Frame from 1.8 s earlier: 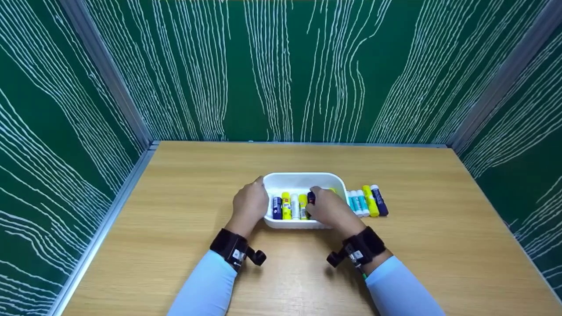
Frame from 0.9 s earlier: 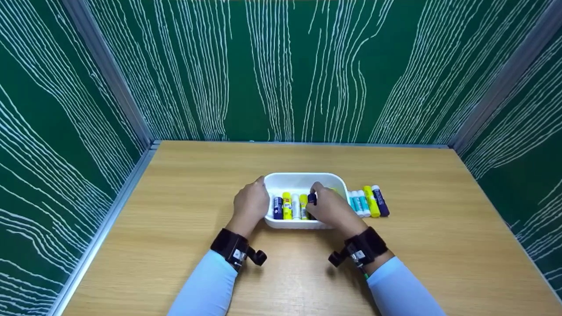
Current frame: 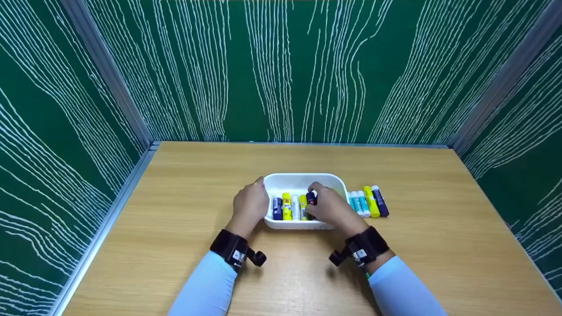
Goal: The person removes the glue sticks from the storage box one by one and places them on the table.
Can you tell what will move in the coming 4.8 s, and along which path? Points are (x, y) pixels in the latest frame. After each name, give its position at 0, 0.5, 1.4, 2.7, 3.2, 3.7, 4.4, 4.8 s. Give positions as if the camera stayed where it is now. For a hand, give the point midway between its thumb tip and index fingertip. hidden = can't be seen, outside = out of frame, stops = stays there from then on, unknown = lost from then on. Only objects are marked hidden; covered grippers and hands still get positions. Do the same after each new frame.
dark purple glue stick: (311, 201) (317, 193) (363, 170) (395, 185) (392, 195) (389, 199) stops
right hand: (318, 198) (325, 186) (371, 161) (406, 172) (401, 184) stops

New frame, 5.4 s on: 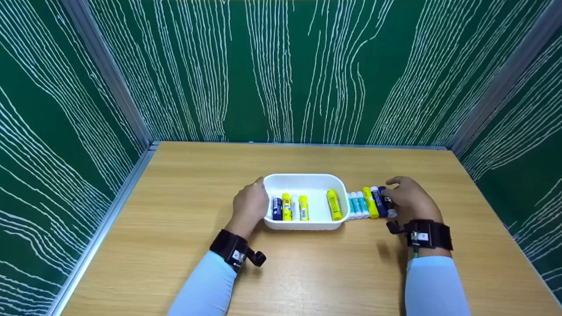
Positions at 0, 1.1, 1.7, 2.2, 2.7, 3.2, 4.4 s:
large yellow glue stick: (334, 204) (334, 204) hidden hidden hidden (318, 198) (314, 199)
right hand: (396, 186) (347, 180) (326, 195) (328, 196) (325, 195) stops

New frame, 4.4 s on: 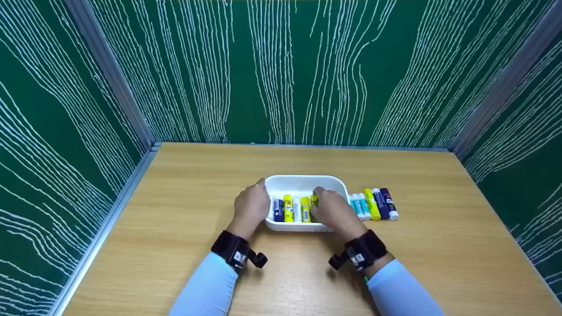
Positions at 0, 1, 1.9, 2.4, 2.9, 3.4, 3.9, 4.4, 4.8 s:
large yellow glue stick: (315, 201) (315, 201) (328, 190) (358, 179) (385, 177) (401, 187) (402, 196) (399, 200) (398, 201)
right hand: (323, 198) (323, 198) (336, 178) (364, 167) (393, 164) (411, 175) (412, 186) (408, 191) (404, 192)

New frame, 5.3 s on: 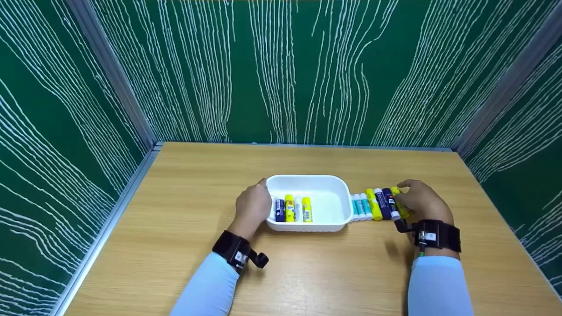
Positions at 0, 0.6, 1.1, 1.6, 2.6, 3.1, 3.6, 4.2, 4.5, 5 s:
slim yellow glue stick: (306, 209) (306, 209) (306, 209) (306, 209) (306, 209) (312, 214) (317, 219) (319, 213) (319, 211) (321, 207)
left hand: (276, 180) (276, 180) (276, 181) (276, 180) (311, 187) (325, 202) (331, 200) stops
right hand: (409, 191) (410, 190) (393, 171) (355, 185) (353, 188) stops

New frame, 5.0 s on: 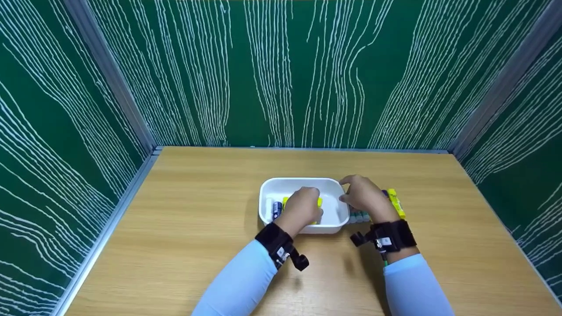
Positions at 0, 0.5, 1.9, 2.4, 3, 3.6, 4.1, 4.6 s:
slim yellow glue stick: (318, 209) (313, 203) (269, 179) (257, 182) (244, 190) (251, 206) (256, 211) (257, 211)
left hand: (329, 206) (328, 192) (283, 166) (269, 168) (258, 176) (264, 194) (269, 200) (268, 197)

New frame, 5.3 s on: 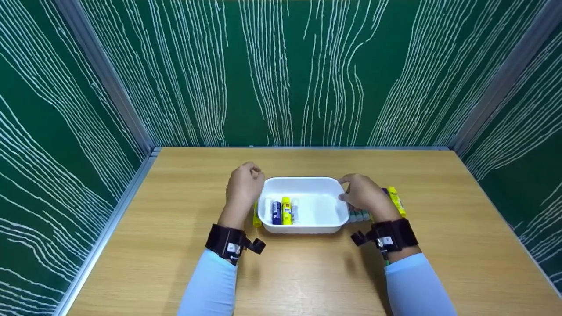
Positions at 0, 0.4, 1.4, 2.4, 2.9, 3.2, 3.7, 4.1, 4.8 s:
white glue stick: (295, 211) (295, 211) hidden (307, 204) (302, 203) (290, 190) (272, 182) (259, 182) (247, 199)
left hand: (274, 171) (305, 177) (314, 199) (322, 197) (318, 188) (305, 177) (286, 168) (272, 168) (261, 186)

